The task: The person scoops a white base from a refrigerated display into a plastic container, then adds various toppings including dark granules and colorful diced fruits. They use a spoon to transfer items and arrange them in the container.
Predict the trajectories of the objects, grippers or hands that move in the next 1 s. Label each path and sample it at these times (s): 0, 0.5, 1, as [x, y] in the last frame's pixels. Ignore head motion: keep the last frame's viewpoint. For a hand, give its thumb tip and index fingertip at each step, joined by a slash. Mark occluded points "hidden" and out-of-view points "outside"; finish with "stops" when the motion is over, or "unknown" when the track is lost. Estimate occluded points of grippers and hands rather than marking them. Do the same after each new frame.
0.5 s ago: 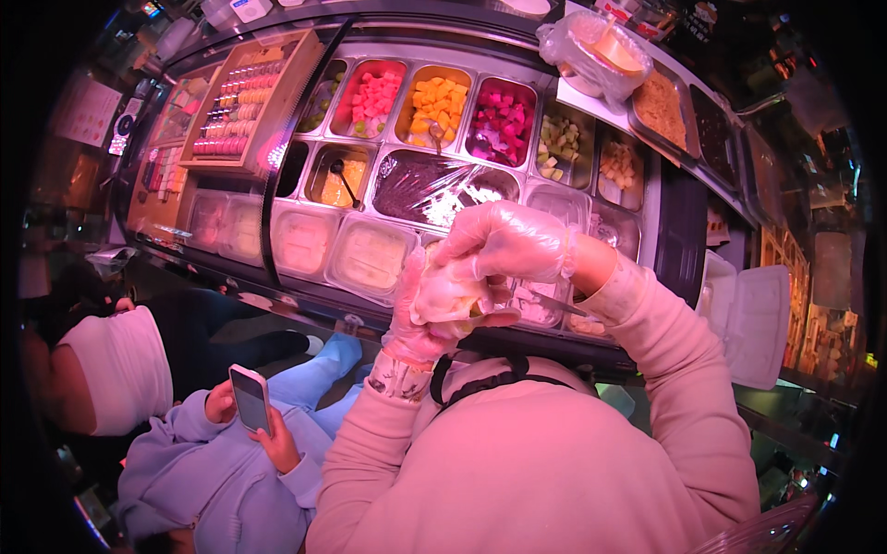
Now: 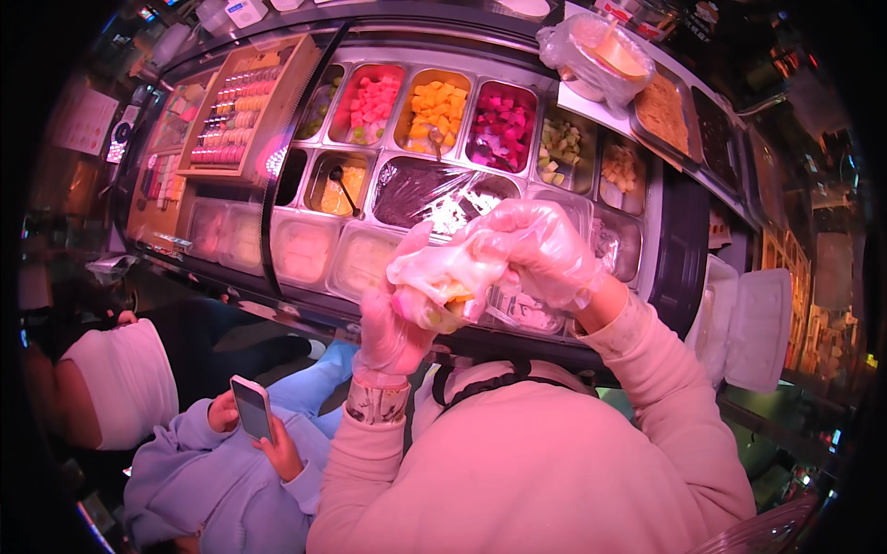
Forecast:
white dough wrap filled with diced fruit: [443, 287] [465, 275] [479, 273]
left hand: [359, 281]/[429, 229] [475, 273]/[461, 240] [381, 275]/[438, 203]
right hand: [479, 240]/[468, 240] [486, 257]/[476, 256] [537, 225]/[513, 197]

